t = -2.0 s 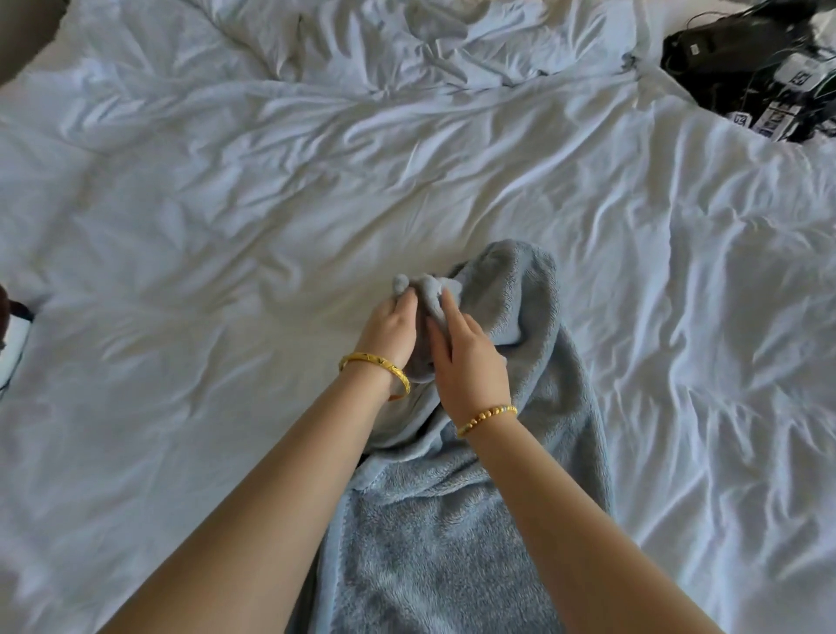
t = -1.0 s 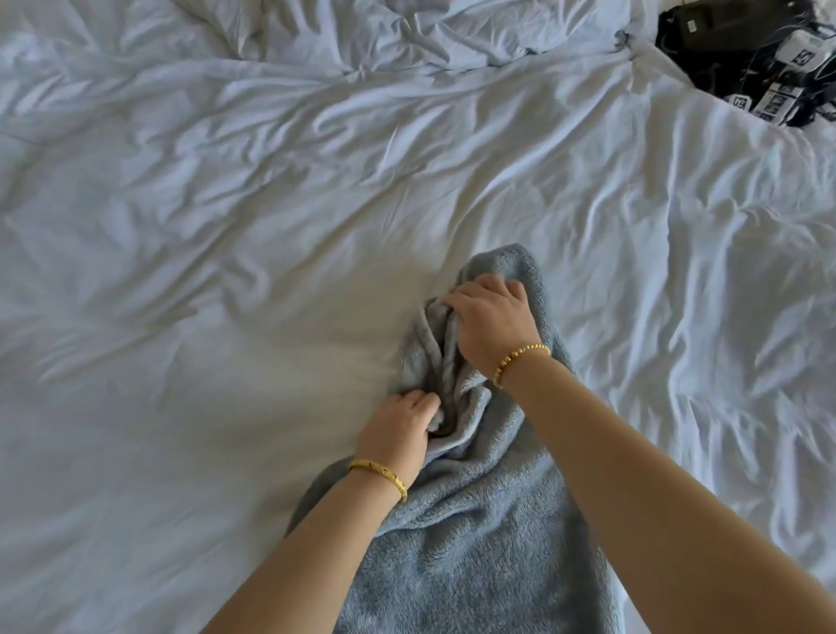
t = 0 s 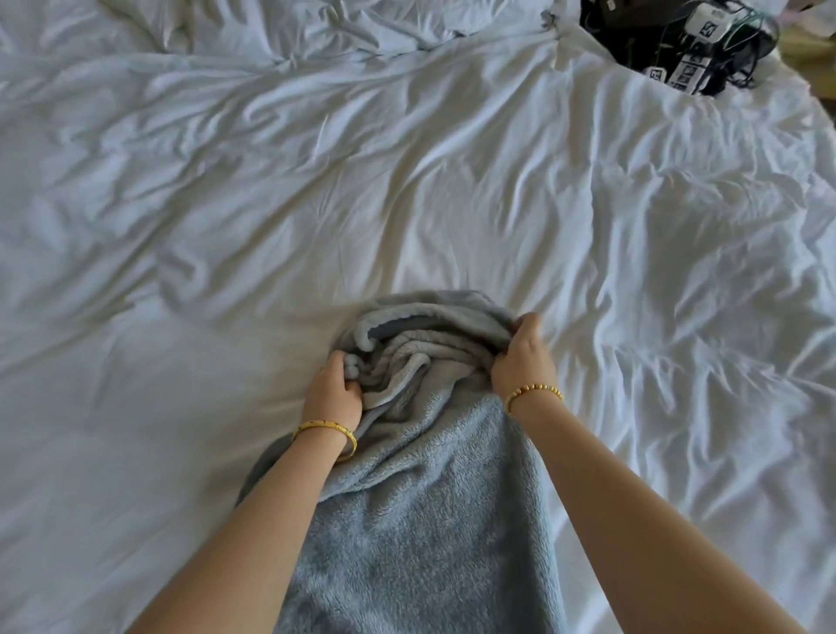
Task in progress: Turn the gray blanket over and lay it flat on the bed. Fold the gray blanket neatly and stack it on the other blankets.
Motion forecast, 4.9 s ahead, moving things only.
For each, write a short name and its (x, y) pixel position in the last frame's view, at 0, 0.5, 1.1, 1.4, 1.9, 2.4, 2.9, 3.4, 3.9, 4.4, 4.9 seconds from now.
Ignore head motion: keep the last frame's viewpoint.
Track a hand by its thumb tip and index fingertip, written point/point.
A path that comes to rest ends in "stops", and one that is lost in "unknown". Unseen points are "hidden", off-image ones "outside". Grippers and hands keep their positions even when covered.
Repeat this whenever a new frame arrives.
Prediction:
gray fleece blanket: (431, 484) (398, 437) (327, 584) (339, 547) (377, 504) outside outside outside outside outside outside
left hand: (345, 378)/(354, 369) (199, 106)/(252, 141) unknown
right hand: (502, 352)/(513, 334) (578, 186)/(567, 173) outside outside (800, 4)/outside outside/(832, 77) outside outside outside outside outside

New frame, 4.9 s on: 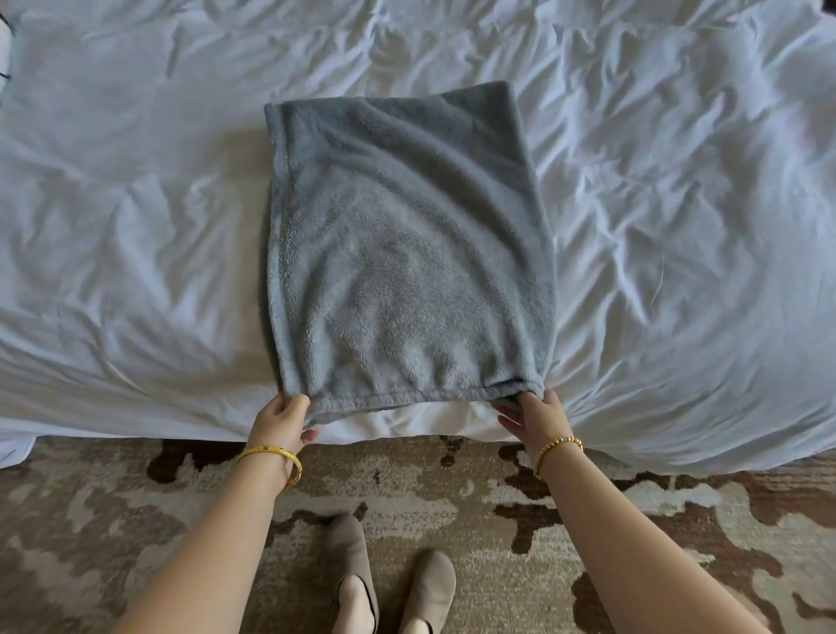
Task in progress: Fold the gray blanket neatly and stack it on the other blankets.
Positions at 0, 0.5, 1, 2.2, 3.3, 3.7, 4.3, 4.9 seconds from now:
gray fleece blanket: (409, 255) (407, 227) outside outside outside outside (396, 23) (398, 56)
left hand: (300, 398)/(310, 399) (237, 326)/(243, 330) unknown
right hand: (517, 396)/(513, 385) (568, 395)/(551, 375) unknown

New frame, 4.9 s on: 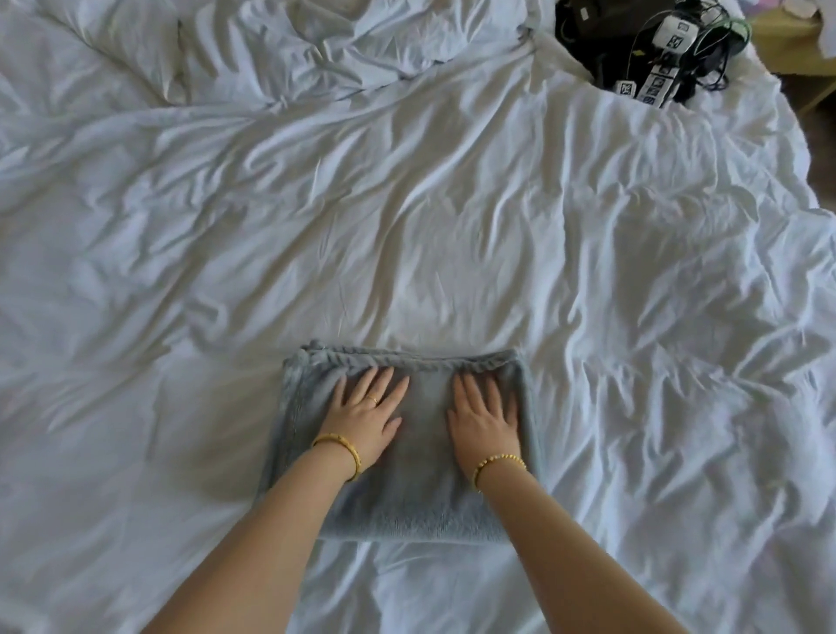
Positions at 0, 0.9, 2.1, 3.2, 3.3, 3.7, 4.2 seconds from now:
gray fleece blanket: (411, 444) (404, 440) outside outside stops
left hand: (398, 410)/(400, 369) (324, 438)/(276, 445) unknown
right hand: (452, 406)/(458, 368) (504, 444)/(520, 449) outside outside outside outside outside

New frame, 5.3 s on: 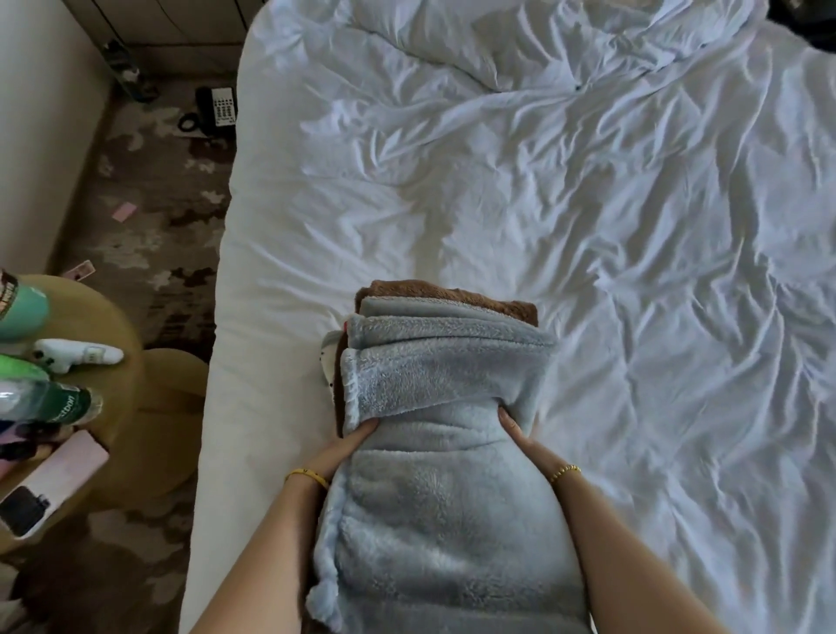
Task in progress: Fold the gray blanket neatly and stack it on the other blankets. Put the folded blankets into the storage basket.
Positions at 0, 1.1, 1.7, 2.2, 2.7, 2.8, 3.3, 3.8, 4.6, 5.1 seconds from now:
gray fleece blanket: (444, 464) outside outside outside outside outside outside outside outside outside
brown folded blanket: (438, 293) hidden outside outside outside outside outside outside outside outside
white spotted blanket: (329, 359) outside outside outside outside outside outside outside outside outside
left hand: (374, 420)/(366, 409) outside outside outside outside outside outside outside outside outside
right hand: (534, 389)/(553, 412) outside outside outside outside outside outside outside outside outside

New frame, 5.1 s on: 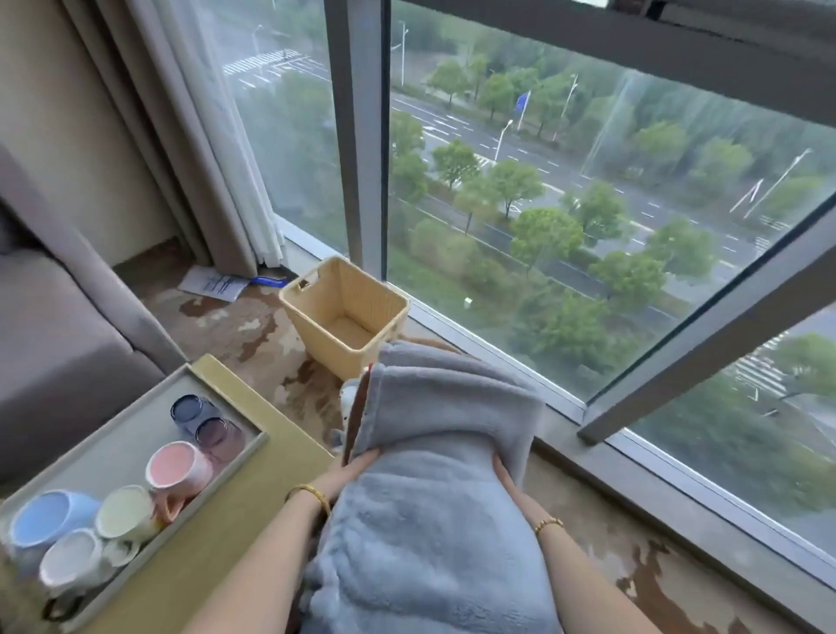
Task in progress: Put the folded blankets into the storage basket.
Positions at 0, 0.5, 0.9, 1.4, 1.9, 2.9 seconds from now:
gray fleece blanket: (438, 497) (391, 314) (362, 244) (344, 276) (356, 319) (352, 326)
brown folded blanket: (358, 405) (324, 286) (313, 186) (306, 237) (317, 286) (322, 300)
white spotted blanket: (347, 399) (316, 285) (290, 232) (283, 277) hidden hidden
left hand: (379, 454)/(381, 451) (352, 300)/(349, 311) (327, 238)/(328, 251) (319, 278)/(321, 289) (324, 324)/(320, 333) (340, 313)/(336, 322)
right hand: (489, 448)/(490, 475) (418, 285)/(421, 308) (376, 214)/(378, 233) (350, 255)/(353, 261) (351, 296)/(361, 305) (374, 343)/(365, 341)

